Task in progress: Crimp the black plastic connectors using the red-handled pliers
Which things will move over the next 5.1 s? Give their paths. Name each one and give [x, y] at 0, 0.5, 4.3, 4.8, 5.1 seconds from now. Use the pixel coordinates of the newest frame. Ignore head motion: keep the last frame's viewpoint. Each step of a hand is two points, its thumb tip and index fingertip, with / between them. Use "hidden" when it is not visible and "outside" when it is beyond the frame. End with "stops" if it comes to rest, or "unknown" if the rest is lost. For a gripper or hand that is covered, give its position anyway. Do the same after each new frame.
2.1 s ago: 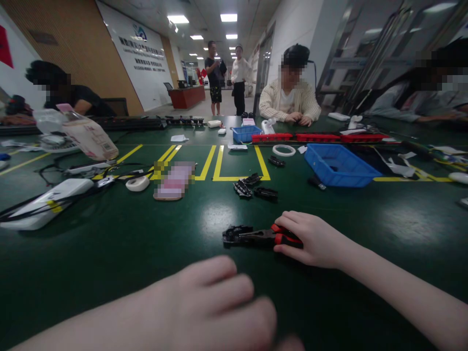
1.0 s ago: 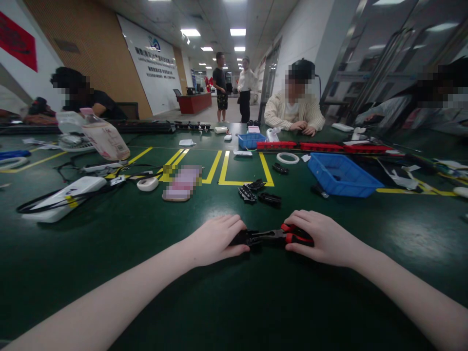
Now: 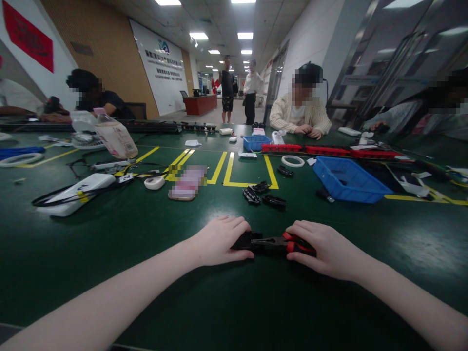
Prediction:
red-handled pliers: [288, 244] [291, 241] hidden [293, 225] [293, 225]

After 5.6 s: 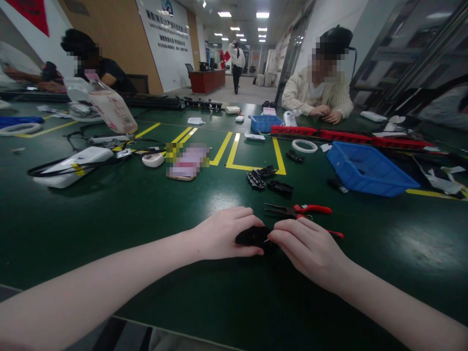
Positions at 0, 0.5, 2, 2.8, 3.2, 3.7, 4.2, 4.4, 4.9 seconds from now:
black plastic connector: [253, 236] [253, 241] [252, 241] [251, 242] [251, 244] [251, 242] [251, 240] [251, 239] [250, 221]
left hand: [262, 255]/[263, 229] [263, 268]/[263, 234] [260, 267]/[261, 237] [260, 266]/[260, 239] [261, 264]/[260, 239] [260, 262]/[261, 237] [258, 257]/[259, 235] [257, 253]/[258, 233] [254, 232]/[251, 218]
right hand: [278, 239]/[270, 237] [274, 246]/[265, 244] [270, 246]/[266, 249] [269, 245]/[265, 248] [266, 249]/[263, 252] [267, 251]/[264, 255] [264, 251]/[260, 255] [268, 253]/[256, 243] [294, 223]/[298, 206]

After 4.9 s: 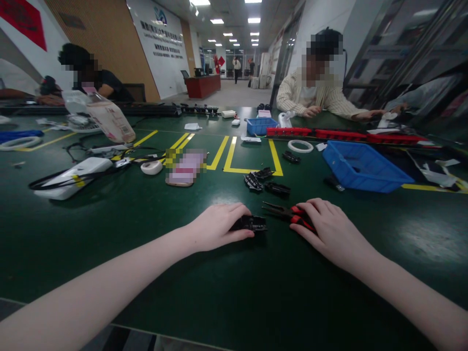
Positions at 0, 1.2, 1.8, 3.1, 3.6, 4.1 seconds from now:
red-handled pliers: [295, 214] [290, 230] stops
left hand: [253, 234]/[250, 221] [253, 238]/[249, 222] [258, 243]/[264, 216] unknown
right hand: [292, 224]/[296, 207] [293, 242]/[290, 224] stops

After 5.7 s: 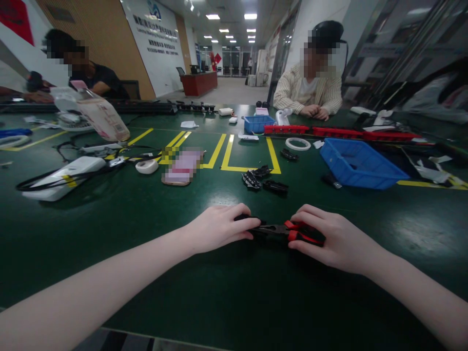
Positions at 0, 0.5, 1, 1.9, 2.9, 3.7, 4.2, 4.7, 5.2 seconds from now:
red-handled pliers: [290, 231] [291, 230] [291, 233] [297, 234] [298, 234] [298, 234] [300, 234] [301, 235] [294, 236]
left hand: [250, 236]/[258, 221] [252, 235]/[255, 219] [254, 247]/[258, 219] [255, 242]/[259, 218] [257, 246]/[261, 221] [256, 246]/[260, 221] [257, 244]/[262, 219] [255, 245]/[262, 227] [253, 245]/[263, 224]
right hand: [291, 242]/[290, 229] [289, 241]/[290, 229] [287, 246]/[291, 232] [295, 249]/[295, 231] [296, 249]/[298, 230] [296, 249]/[297, 230] [298, 249]/[298, 230] [298, 250]/[298, 233] [293, 248]/[292, 233]

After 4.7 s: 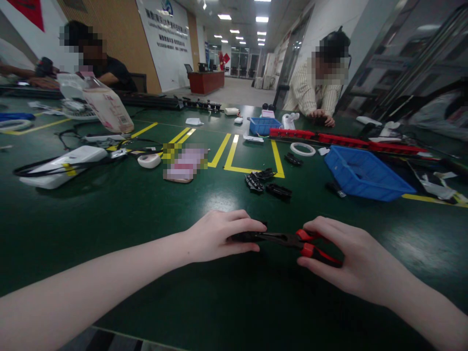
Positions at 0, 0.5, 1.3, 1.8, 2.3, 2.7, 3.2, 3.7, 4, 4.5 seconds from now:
red-handled pliers: [304, 243] [297, 243] [288, 243] [288, 242] [287, 242] [290, 242] [293, 245] [293, 243] [295, 243] [302, 225]
left hand: [257, 250]/[265, 231] [254, 250]/[265, 228] [245, 311]/[258, 299] unknown
right hand: [301, 258]/[301, 240] [295, 256]/[294, 240] [286, 254]/[288, 242] [286, 253]/[288, 241] [285, 255]/[287, 241] [286, 253]/[286, 240] [291, 258]/[291, 243] [291, 257]/[291, 238] [296, 256]/[294, 236] [304, 234]/[297, 212]

